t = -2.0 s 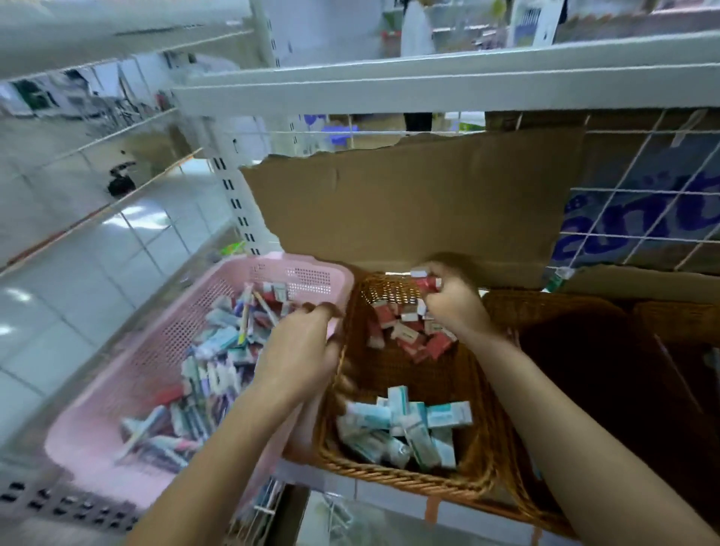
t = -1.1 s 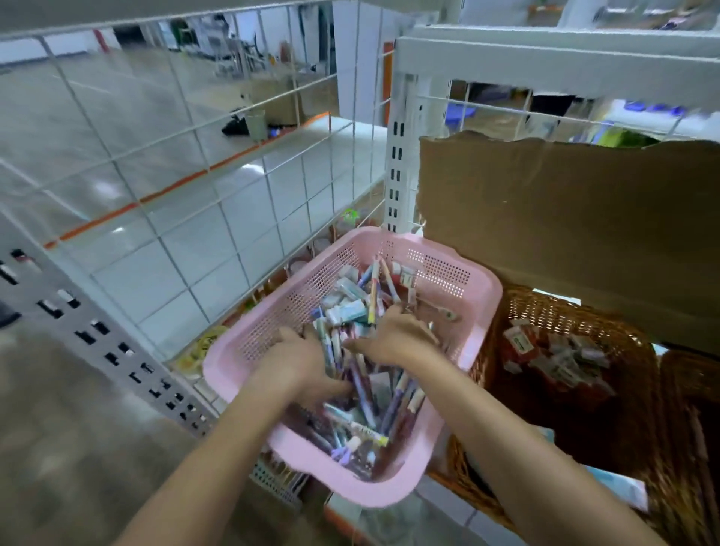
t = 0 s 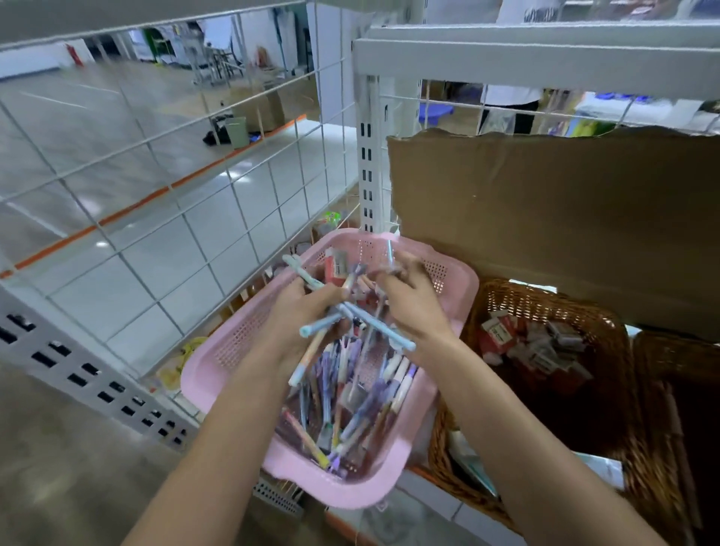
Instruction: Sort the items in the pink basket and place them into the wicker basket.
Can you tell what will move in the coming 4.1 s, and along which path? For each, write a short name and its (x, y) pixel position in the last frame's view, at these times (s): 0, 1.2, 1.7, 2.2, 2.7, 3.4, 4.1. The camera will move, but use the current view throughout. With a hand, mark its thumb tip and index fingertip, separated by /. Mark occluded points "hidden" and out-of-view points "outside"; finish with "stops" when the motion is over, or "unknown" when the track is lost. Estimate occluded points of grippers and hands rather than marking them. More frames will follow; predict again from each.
bunch of pale green and blue pens: (328, 306) (571, 434) (614, 460) (661, 451) outside outside outside
light blue pen with oval cap: (380, 326) (717, 382) outside outside outside outside outside
thin lilac pen: hidden (683, 377) outside outside outside hidden hidden
cream pen with antler cap: (312, 351) (546, 437) (551, 470) (607, 466) outside outside outside
red and white eraser: (335, 266) (625, 380) (656, 424) (692, 405) outside hidden hidden
left hand: (345, 297)/(339, 292) (641, 406)/(634, 376) (697, 463)/(689, 443) outside outside outside outside
right hand: (376, 273)/(380, 253) (702, 330)/(707, 326) outside outside outside outside outside

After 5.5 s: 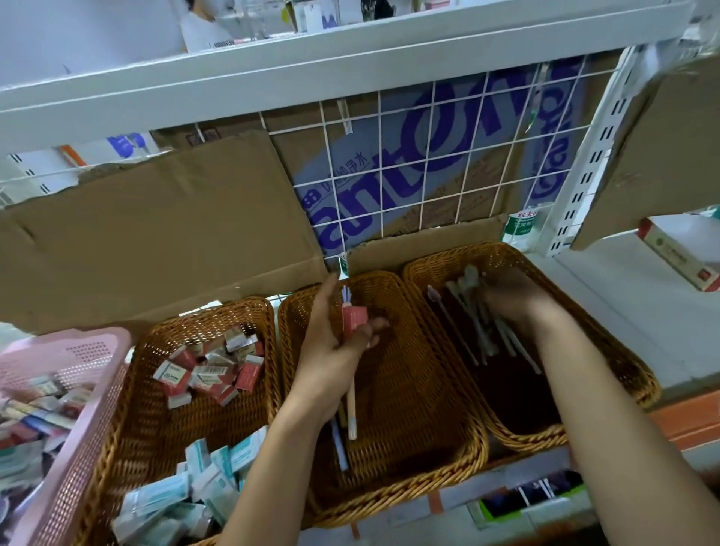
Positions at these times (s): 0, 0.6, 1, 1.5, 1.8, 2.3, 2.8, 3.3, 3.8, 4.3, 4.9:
cream pen with antler cap: (350, 371) (366, 368) (369, 369) stops
red and white eraser: (356, 320) (368, 324) (264, 354) hidden hidden hidden hidden hidden hidden hidden hidden
bunch of purple and white pens: hidden hidden hidden hidden hidden outside outside outside outside outside (96, 411)
handful of teal and white erasers: hidden hidden hidden hidden outside outside outside outside outside outside (180, 447)
pair of thin blue pens: hidden hidden hidden hidden hidden hidden outside outside outside outside (101, 485)
left hand: (366, 326)/(340, 269) (327, 339)/(332, 307) (227, 356)/(234, 328) outside outside outside outside outside outside (42, 398)/(63, 387) (130, 383)/(134, 364)
right hand: (465, 286)/(469, 277) (355, 328)/(348, 310) (241, 374)/(259, 354) (49, 409)/(56, 403) outside/(7, 458) outside/(10, 448) outside outside outside (9, 454)/outside (176, 464)/(184, 421)

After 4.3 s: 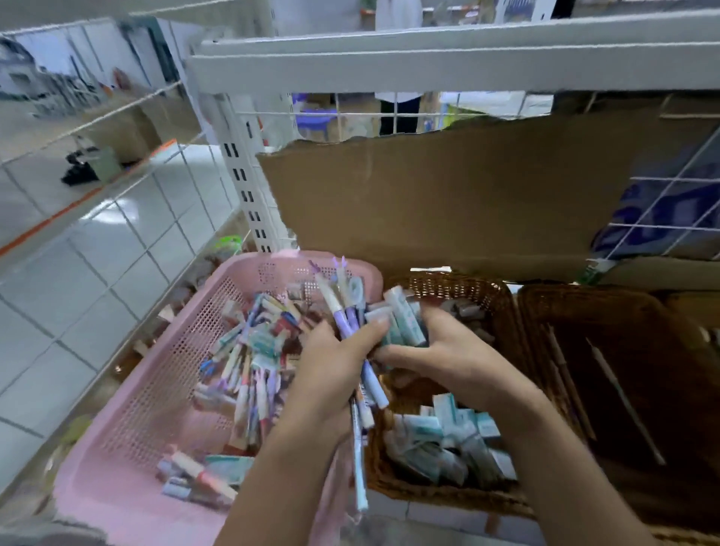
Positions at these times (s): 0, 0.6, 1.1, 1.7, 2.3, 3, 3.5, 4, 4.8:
bunch of purple and white pens: (352, 334) (415, 339) (468, 337) (534, 293) (638, 351) (616, 401) (588, 391) stops
handful of teal and white erasers: (396, 319) (483, 400) (501, 435) (501, 435) (501, 435) (501, 435) (501, 435) hidden hidden
pair of thin blue pens: (357, 417) (432, 407) (477, 412) (590, 398) outside outside hidden hidden hidden
bunch of multicolored pens: hidden hidden hidden hidden hidden hidden hidden (273, 340) (270, 321)
left hand: (391, 313)/(384, 307) (437, 324)/(445, 308) (491, 323)/(505, 316) (551, 278)/(564, 273) (647, 328)/(676, 339) (622, 345)/(634, 346) (443, 339)/(426, 300) (274, 392)/(235, 376) (264, 382)/(249, 378)
right hand: (370, 351)/(366, 327) (474, 413)/(458, 373) (510, 344)/(499, 334) (560, 382)/(545, 353) outside (642, 347)/(624, 339) (507, 319)/(500, 296) (306, 330)/(309, 319) (285, 343)/(291, 303)

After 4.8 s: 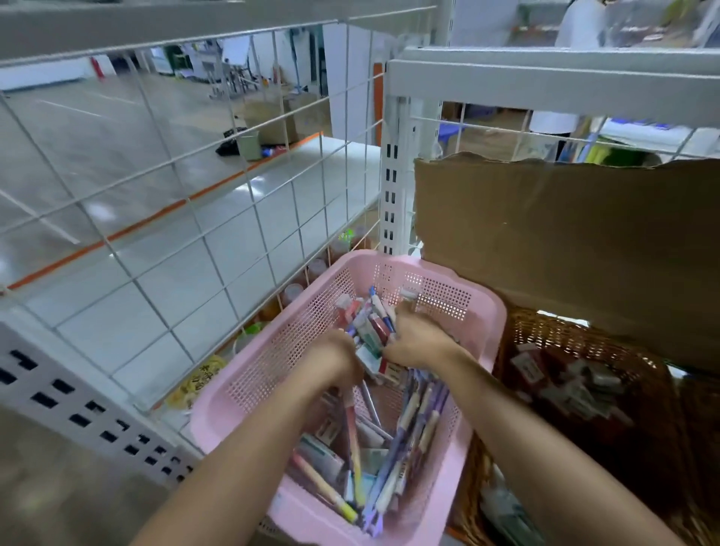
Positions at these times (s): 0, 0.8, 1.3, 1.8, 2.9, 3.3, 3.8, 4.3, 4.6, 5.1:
bunch of multicolored pens: (377, 321) (385, 345) (512, 384) (651, 440) (606, 420) (635, 426) (709, 452) outside outside outside
red and white eraser: hidden (418, 315) (560, 358) (711, 413) hidden hidden hidden hidden hidden hidden
few pastel pens with antler caps: hidden (434, 349) (585, 429) outside (679, 452) outside outside outside outside outside
thin gray pen: hidden hidden hidden (694, 347) (626, 333) (665, 337) outside outside outside hidden
left hand: (359, 377)/(345, 369) (400, 300)/(406, 315) (569, 362)/(564, 369) (717, 459)/(691, 429) (646, 411)/(644, 411) (680, 410)/(689, 418) outside outside outside outside
right hand: (387, 347)/(399, 309) (420, 316)/(405, 292) (561, 355)/(534, 342) (716, 417)/(681, 409) (662, 416)/(635, 396) outside outside outside outside outside

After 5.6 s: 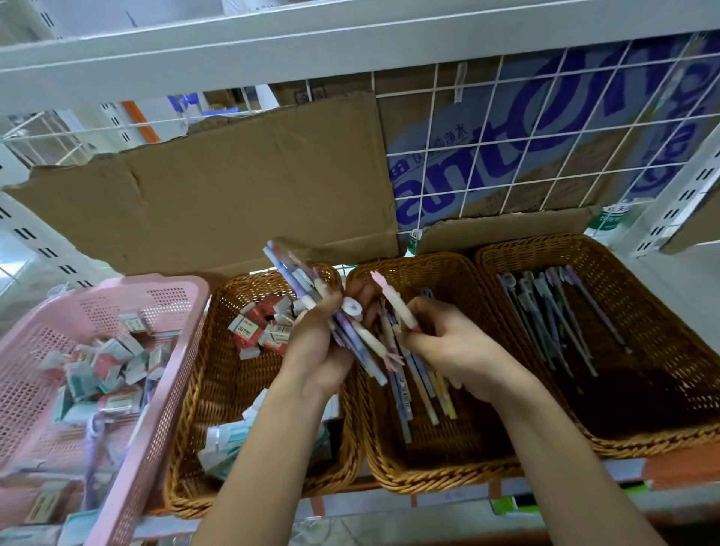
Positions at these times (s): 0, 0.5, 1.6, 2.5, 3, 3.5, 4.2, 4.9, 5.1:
bunch of multicolored pens: (330, 313) (332, 313) (369, 312) (432, 280) (411, 297) (406, 315) (461, 321) (420, 346) (420, 346)
thin pale blue pen with oval cap: (352, 308) (359, 298) (367, 287) (361, 300) hidden hidden (389, 310) (454, 249) (561, 261)
thin gray pen: hidden hidden hidden (382, 294) (382, 279) (415, 285) (397, 299) (547, 280) (600, 278)
left hand: (344, 291)/(364, 285) (345, 285)/(359, 276) (390, 299)/(401, 293) (374, 317)/(382, 307) (387, 304)/(405, 324) (413, 325)/(421, 338) (393, 318)/(410, 298) (465, 257)/(470, 249) (566, 270)/(581, 276)
right hand: (394, 330)/(390, 329) (378, 336)/(362, 315) (389, 293)/(383, 299) (430, 285)/(437, 263) (411, 298)/(405, 282) (406, 329)/(389, 297) (439, 304)/(435, 298) (571, 269)/(565, 276) (595, 256)/(587, 268)

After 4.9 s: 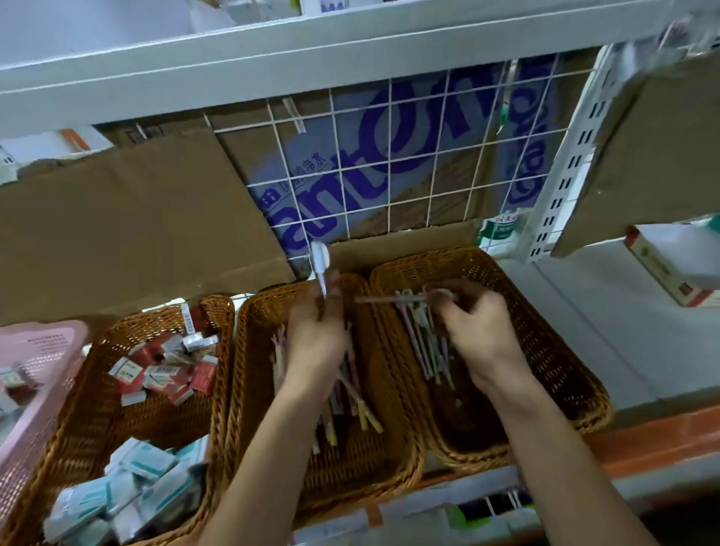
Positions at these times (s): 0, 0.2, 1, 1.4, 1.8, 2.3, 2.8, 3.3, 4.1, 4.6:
thin pale blue pen with oval cap: (322, 274) (415, 279) hidden hidden hidden hidden hidden hidden hidden hidden
thin gray pen: (399, 298) (441, 294) (452, 320) (457, 333) hidden hidden hidden hidden hidden hidden
handful of red and teal erasers: outside outside outside outside outside outside outside outside outside (46, 384)
left hand: (331, 281)/(341, 271) (419, 287)/(435, 291) (384, 303)/(380, 279) (188, 354)/(187, 327) outside outside outside outside outside (11, 361)/(73, 360)
right hand: (427, 285)/(421, 292) (443, 271)/(434, 284) (431, 281)/(440, 282) (231, 332)/(239, 311) (8, 428)/(14, 408) outside outside outside outside (36, 363)/outside

